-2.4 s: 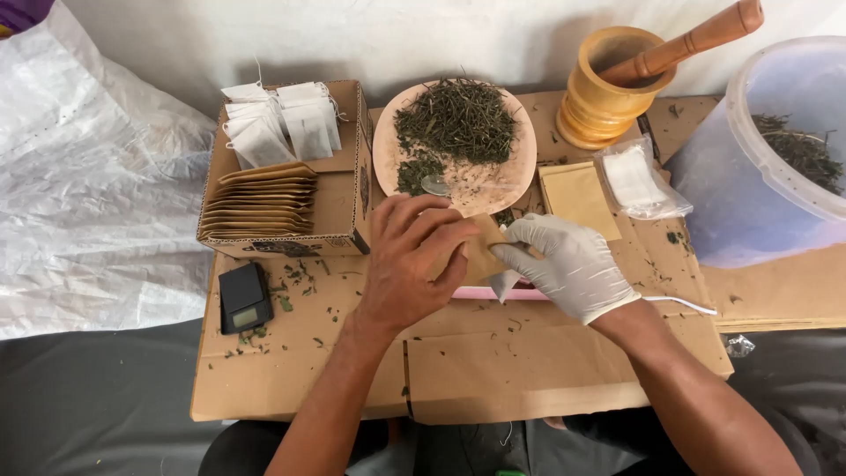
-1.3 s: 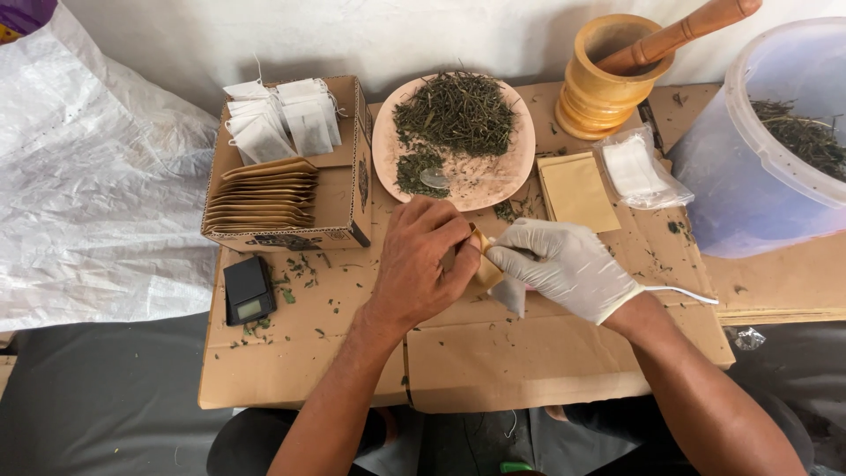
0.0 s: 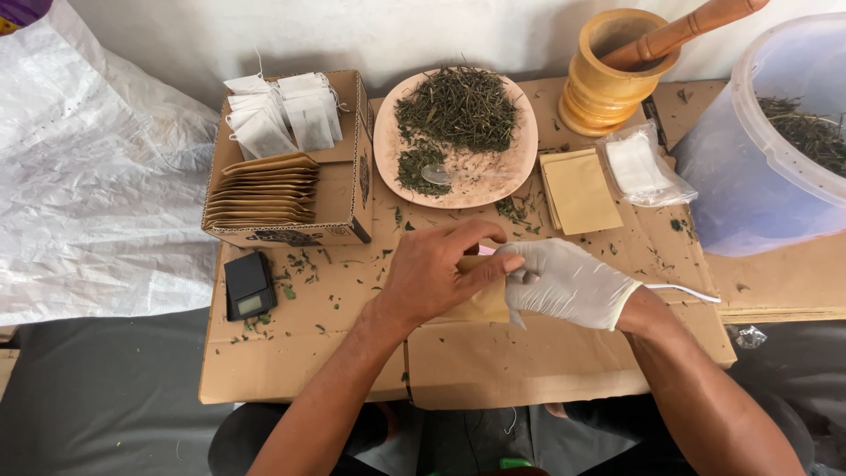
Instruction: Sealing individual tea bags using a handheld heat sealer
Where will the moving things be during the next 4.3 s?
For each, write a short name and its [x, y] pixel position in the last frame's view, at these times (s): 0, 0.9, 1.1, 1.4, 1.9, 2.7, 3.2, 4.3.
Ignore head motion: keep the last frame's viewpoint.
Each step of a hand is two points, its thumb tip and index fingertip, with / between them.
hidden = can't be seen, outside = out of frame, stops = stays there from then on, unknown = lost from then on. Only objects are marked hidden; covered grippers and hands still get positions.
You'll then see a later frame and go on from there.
white tea bag: [516, 312] [519, 335] [522, 331] [527, 326] [526, 320] [508, 314] [532, 258] [516, 241]
left hand: [516, 262]/[509, 234] [518, 356]/[525, 234] [519, 349]/[526, 237] [524, 338]/[532, 236] [507, 314]/[513, 256] [509, 308]/[495, 253] [488, 300]/[469, 239] [504, 312]/[481, 233]
right hand: [501, 298]/[498, 290] [500, 285]/[510, 292] [508, 294]/[513, 292] [504, 293]/[510, 282] [498, 298]/[498, 288] [514, 289]/[508, 283] [528, 251]/[524, 247] [525, 244]/[529, 239]

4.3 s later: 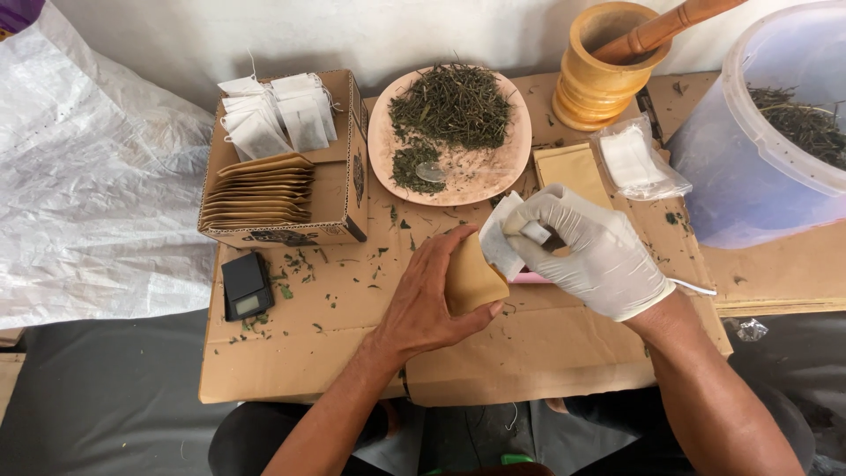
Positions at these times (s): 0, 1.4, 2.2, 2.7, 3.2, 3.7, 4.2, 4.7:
kraft paper pouch: [472, 276] [458, 256] [460, 234] [453, 260] [467, 278] [463, 253] [449, 236] [454, 240]
white tea bag: [506, 235] [478, 240] hidden hidden hidden hidden hidden hidden
left hand: [497, 306]/[473, 228] [490, 268]/[451, 207] [424, 256]/[372, 179] [413, 256]/[437, 230] [460, 285]/[464, 242] [450, 258]/[457, 257] [425, 250]/[433, 244] [431, 258]/[437, 250]
right hand: [515, 238]/[519, 233] [476, 248]/[479, 239] [499, 241]/[488, 224] [495, 277]/[473, 250] [484, 299]/[459, 280] [490, 275]/[473, 251] [482, 239]/[491, 229] [487, 240]/[500, 210]

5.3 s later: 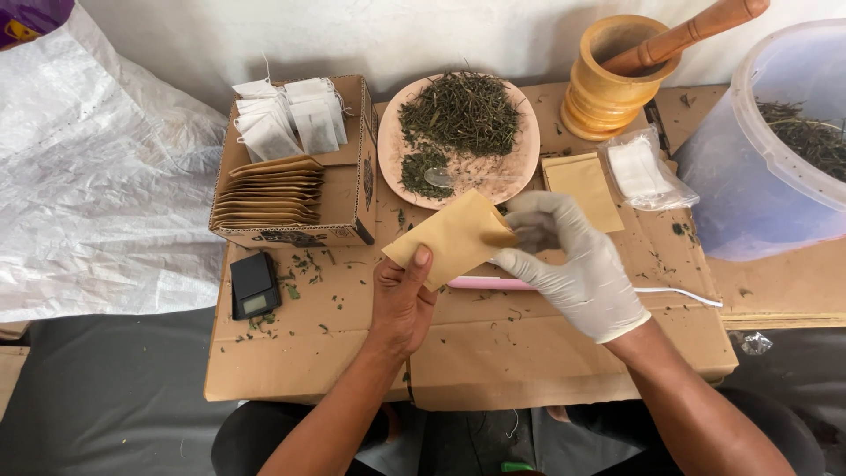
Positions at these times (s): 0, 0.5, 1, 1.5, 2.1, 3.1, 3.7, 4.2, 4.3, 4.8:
kraft paper pouch: [449, 239] [478, 295] [459, 282] [464, 292] [460, 306] [459, 328] [455, 268] [464, 283] [465, 292] [456, 308]
left hand: [427, 247]/[436, 234] [480, 292]/[479, 269] [440, 250]/[443, 253] [448, 251]/[449, 250] [441, 262]/[446, 254] [425, 280]/[440, 274] [446, 294]/[416, 209] [466, 281]/[465, 249] [460, 282]/[461, 263] [452, 266]/[453, 271]
right hand: [487, 255]/[512, 206] [490, 279]/[500, 271] [461, 281]/[467, 275] [474, 263]/[486, 267] [466, 263]/[458, 246] [488, 285]/[475, 276] [453, 304]/[454, 285] [463, 290]/[478, 277] [461, 291]/[476, 285] [470, 281]/[479, 292]

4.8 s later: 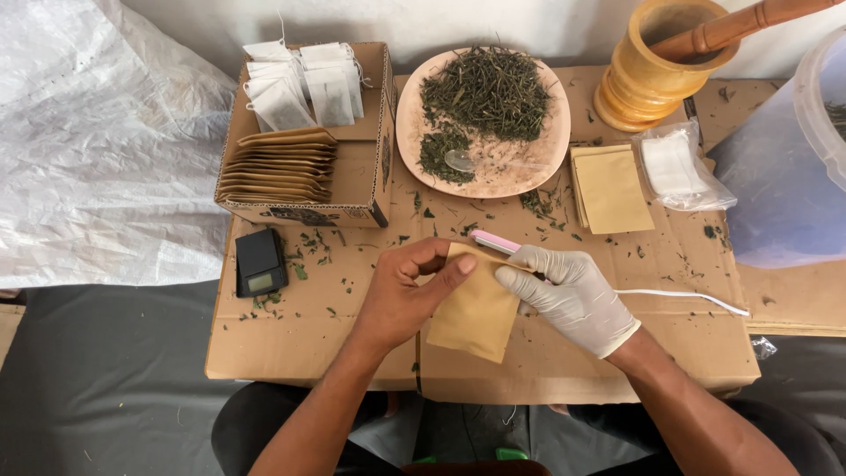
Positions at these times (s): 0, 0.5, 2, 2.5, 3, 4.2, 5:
kraft paper pouch: [477, 303] [482, 266] [459, 238] [458, 249] [462, 259] [458, 286] [456, 291]
pink handheld heat sealer: [504, 246] [504, 246] [506, 223] [501, 223] [496, 236] [484, 251] [482, 251]
left hand: [478, 259]/[478, 265] [488, 281]/[486, 246] [465, 252]/[461, 236] [467, 256]/[463, 240] [471, 259]/[465, 223] [454, 260]/[455, 228] [460, 260]/[460, 224]
right hand: [492, 275]/[501, 288] [518, 241]/[517, 211] [502, 253]/[507, 200] [502, 251]/[503, 208] [496, 261]/[496, 220] [488, 270]/[480, 232] [490, 270]/[482, 230]

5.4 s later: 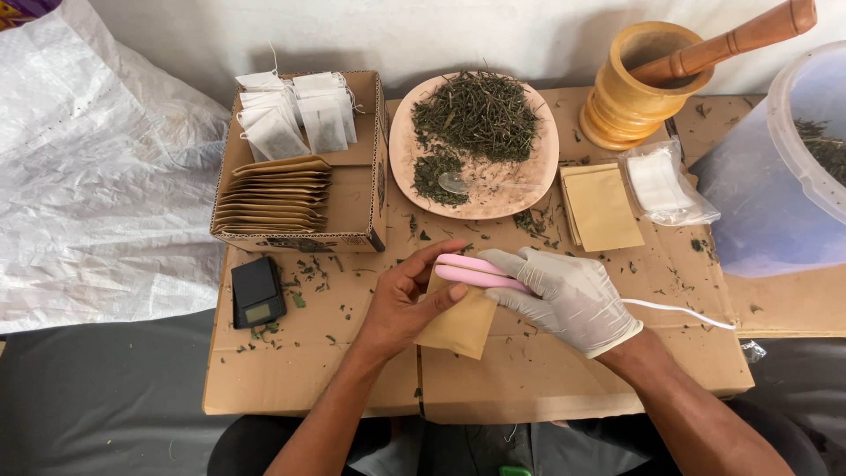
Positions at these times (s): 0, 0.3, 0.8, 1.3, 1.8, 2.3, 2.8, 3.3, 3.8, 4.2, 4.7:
left hand: [465, 289]/[459, 239] [466, 283]/[461, 238] [476, 289]/[473, 291] stops

